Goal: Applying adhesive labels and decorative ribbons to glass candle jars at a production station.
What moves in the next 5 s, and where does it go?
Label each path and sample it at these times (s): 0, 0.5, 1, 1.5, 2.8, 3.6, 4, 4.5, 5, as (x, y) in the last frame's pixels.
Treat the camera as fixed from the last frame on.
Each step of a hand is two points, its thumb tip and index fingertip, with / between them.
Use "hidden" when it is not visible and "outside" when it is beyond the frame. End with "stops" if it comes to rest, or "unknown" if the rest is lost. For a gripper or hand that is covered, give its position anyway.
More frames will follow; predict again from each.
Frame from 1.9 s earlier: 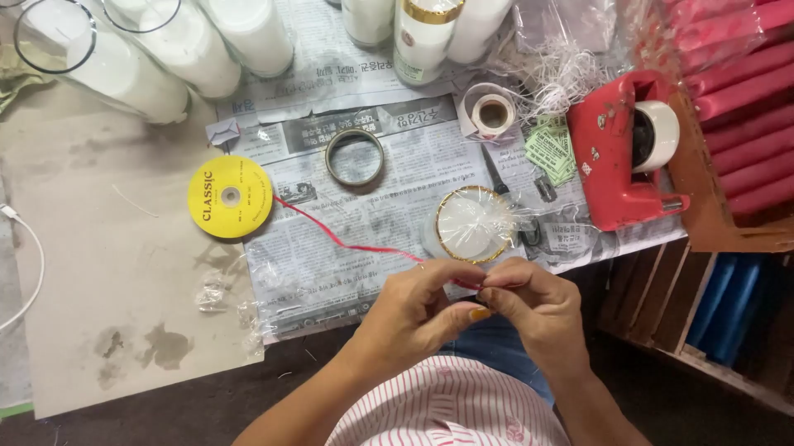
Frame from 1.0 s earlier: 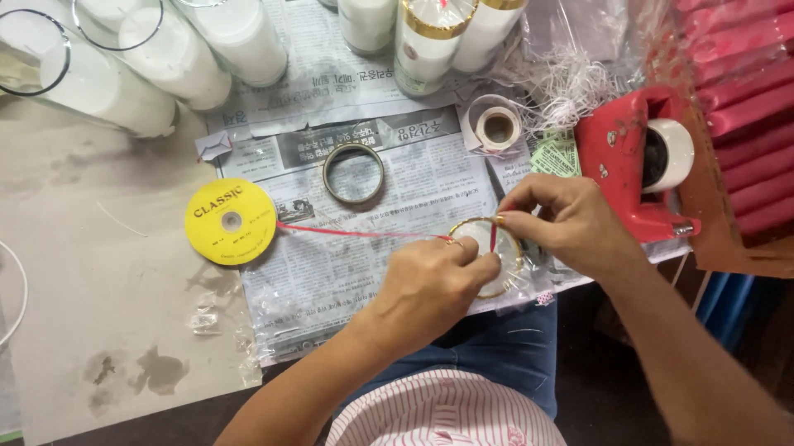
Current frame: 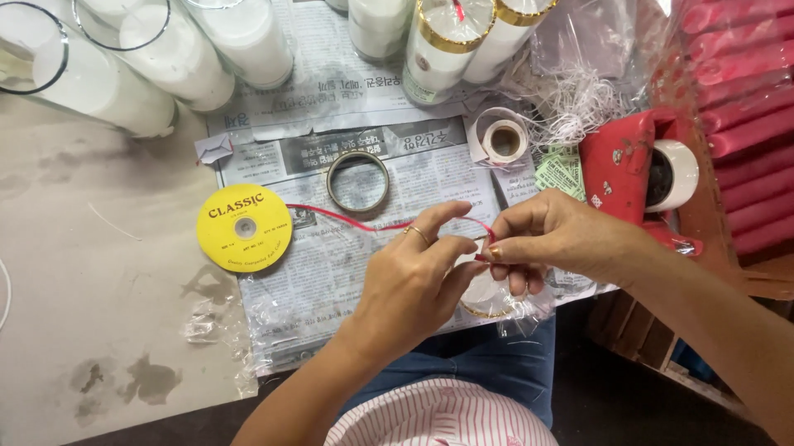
thin red ribbon: (378, 228) (387, 225) (392, 214) (378, 240) (389, 242) (349, 257) (337, 261) (300, 278) (300, 278)
black-handled scissors: (500, 196) (500, 196) (500, 196) hidden (507, 221) (552, 367) (484, 308) (528, 344) (577, 298)
left hand: (478, 258)/(468, 254) (474, 273)/(471, 262) (485, 269)/(489, 250) (483, 253)/(476, 265) (497, 343)/(524, 236) (465, 259)/(467, 258) (458, 272)/(442, 278) (421, 242)/(409, 200) (509, 269)/(513, 255)
right hand: (492, 255)/(484, 265) (498, 265)/(484, 253) (489, 260)/(493, 250) (487, 238)/(476, 234) (513, 268)/(526, 247) outside/(515, 367) (516, 367)/(458, 322) (556, 434)/(504, 344) (585, 370)/(584, 294)

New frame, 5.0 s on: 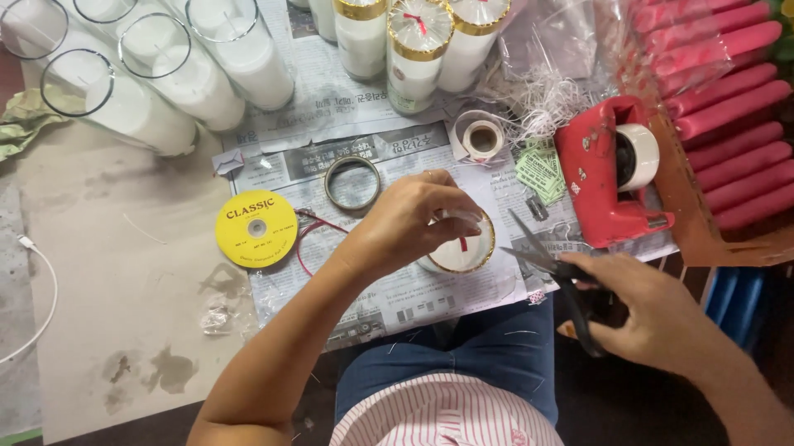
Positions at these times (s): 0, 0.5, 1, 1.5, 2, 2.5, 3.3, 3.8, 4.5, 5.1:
gold-rimmed wrapped candle jar: (459, 244) (459, 244) (459, 244) (396, 184) (311, 38) (301, 10) outside (275, 0) stops
black-handled scissors: (561, 271) (509, 235) (520, 261) (495, 236) (494, 235) (493, 235) (478, 214) (480, 218) (480, 214) (492, 224)
clear glass jar with white candle: (244, 52) (244, 52) (244, 52) (244, 52) (244, 52) (244, 52) (244, 52) (244, 52) (261, 28) (442, 212)
left hand: (479, 231)/(482, 219) (476, 210)/(479, 218) (430, 302)/(406, 227) (445, 219)/(386, 153) (359, 60)/(283, 23) (345, 46)/(270, 25) (301, 22)/(298, 26) (303, 85)/(290, 83) (305, 47)/(231, 45) (459, 253)/(419, 187)
right hand: (568, 333)/(560, 260) (539, 282)/(510, 227) (535, 285)/(526, 251) (503, 271)/(506, 238) (502, 273)/(510, 237) (500, 273)/(509, 237) (474, 247)/(477, 229) (477, 248)/(480, 233) (478, 246)/(476, 231) (471, 239)/(482, 229)

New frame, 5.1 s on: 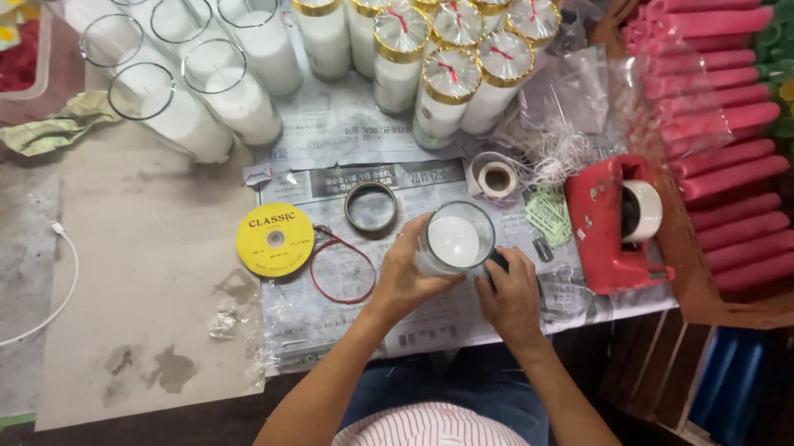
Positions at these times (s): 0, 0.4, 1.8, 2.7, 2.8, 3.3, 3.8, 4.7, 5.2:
black-handled scissors: (499, 258) (499, 269) (509, 270) stops
clear glass jar with white candle: (454, 240) (454, 242) (454, 242) (454, 242) (454, 242) (454, 242) (453, 244) (477, 264) (473, 268)
green paper label: hidden hidden (561, 234) (476, 300) (479, 301) (461, 290) (520, 305) (475, 301) (470, 303)
left hand: (466, 280)/(434, 215) (414, 279)/(405, 234) (394, 323)/(393, 312) (467, 307)/(463, 299) (461, 301)/(457, 293) (444, 296)/(442, 293) (456, 288)/(415, 233) (462, 305)/(464, 239) (478, 312)/(459, 244)
right hand: (477, 270)/(488, 261) (495, 286)/(507, 267) (561, 251)/(558, 253) (501, 311)/(500, 303) (503, 311)/(503, 303) (554, 243)/(579, 223) (541, 309)/(543, 299) (497, 304)/(501, 304) (494, 308)/(496, 307)

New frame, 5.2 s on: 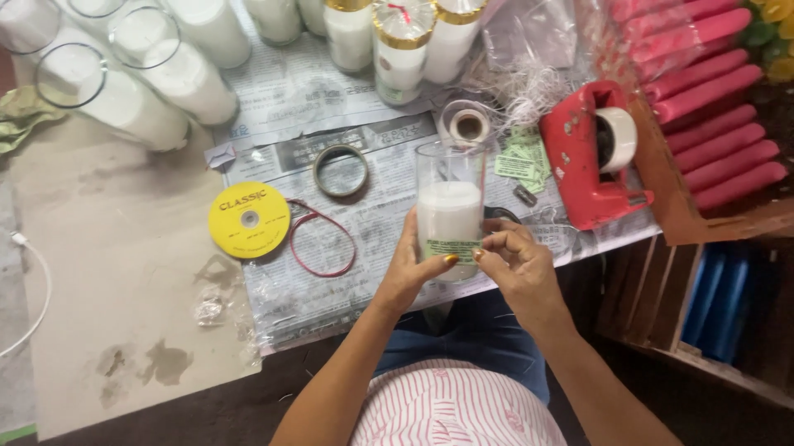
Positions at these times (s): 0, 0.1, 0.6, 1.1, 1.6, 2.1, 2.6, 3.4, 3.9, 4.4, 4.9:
clear glass jar with white candle: (449, 216) (445, 219) (436, 226) (444, 225) (451, 224) (447, 230) (452, 233) (456, 228) (458, 217) (450, 223) (428, 226)
green paper label: (452, 251) (449, 253) (437, 268) (441, 266) (454, 266) (455, 267) (447, 268) (469, 266) (485, 242) (509, 234) (487, 232)
left hand: (460, 259)/(435, 195) (452, 260)/(433, 206) (444, 273)/(422, 214) (449, 270)/(426, 212) (462, 275)/(438, 219) (464, 275)/(432, 212) (450, 274)/(442, 223) (460, 276)/(456, 218) (484, 269)/(460, 209) (490, 254)/(467, 220) (487, 268)/(432, 203)
right hand: (476, 254)/(478, 252) (507, 245)/(509, 233) (640, 194)/(632, 189) (647, 224)/(644, 219) (571, 257)/(562, 260) (479, 260)/(503, 261) (493, 260)/(507, 247) (640, 189)/(636, 184) (582, 248)/(577, 250) (510, 259)/(504, 276) (468, 264)/(477, 260)

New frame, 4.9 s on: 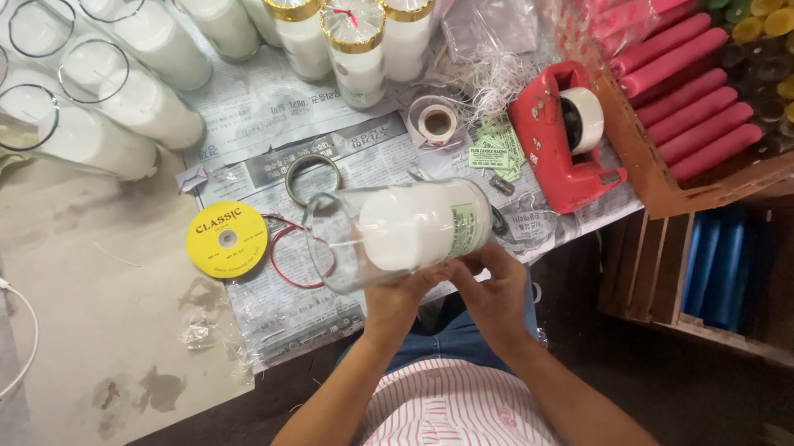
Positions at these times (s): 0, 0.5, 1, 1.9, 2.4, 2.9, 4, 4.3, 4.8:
clear glass jar with white candle: (402, 229) (391, 209) (406, 207) (406, 207) (406, 207) (406, 207) (409, 193) (422, 234) (417, 237)
green paper label: (463, 229) hidden hidden hidden hidden hidden hidden (429, 268) (427, 271)
small round picture sticker: hidden hidden hidden (433, 107) (437, 99) (430, 88) (528, 222) (439, 235) (419, 234)
left hand: (465, 266)/(402, 206) (409, 241)/(367, 189) (356, 220)/(365, 169) (429, 139)/(430, 137) (420, 125)/(426, 119) (412, 92)/(430, 92) (417, 227)/(408, 163) (398, 191)/(434, 184) (398, 198)/(416, 191)
right hand: (449, 263)/(458, 258) (466, 227)/(467, 228) (409, 119)/(414, 115) (431, 121)/(433, 118) (444, 108)/(442, 109) (440, 83)/(435, 84) (528, 226)/(530, 212) (449, 231)/(448, 231) (419, 237)/(422, 232)

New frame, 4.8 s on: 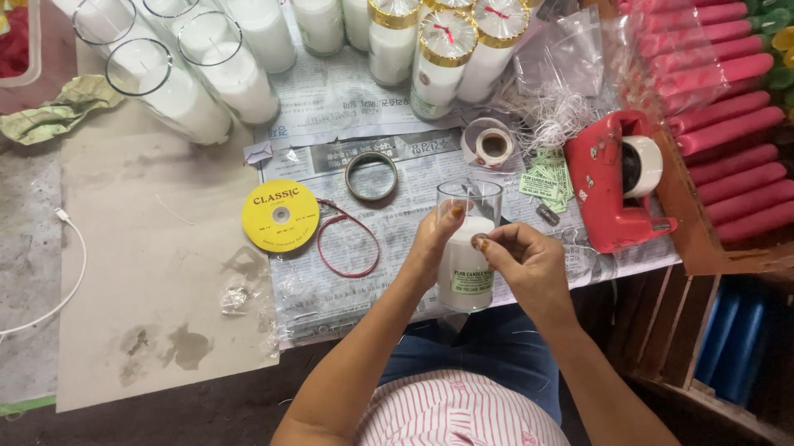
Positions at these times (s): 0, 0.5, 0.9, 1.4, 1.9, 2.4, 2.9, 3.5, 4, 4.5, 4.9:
clear glass jar with white candle: (468, 247) (466, 237) (464, 211) (473, 197) stops
gold tape roll: (371, 177) (371, 177) (371, 177) (397, 213) (452, 284) (461, 271) (447, 263) (446, 275) (365, 198) (364, 197) (366, 190)
left hand: (462, 205)/(470, 204) (467, 222)/(471, 191) (442, 257)/(442, 178) (390, 236)/(393, 226) (441, 285)/(450, 280) (472, 292)/(468, 281) (472, 285)/(465, 278) (477, 294)/(465, 289) (399, 225)/(374, 236) (398, 221)/(375, 229) (399, 215)/(378, 221)
right hand: (480, 244)/(482, 241) (482, 237)/(511, 200) (443, 246)/(485, 185) (484, 249)/(511, 207) (478, 285)/(464, 279) (501, 272)/(492, 254) (482, 271)/(479, 263) (482, 280)/(486, 280) (528, 226)/(536, 232) (526, 228)/(533, 229) (526, 220)/(533, 222)

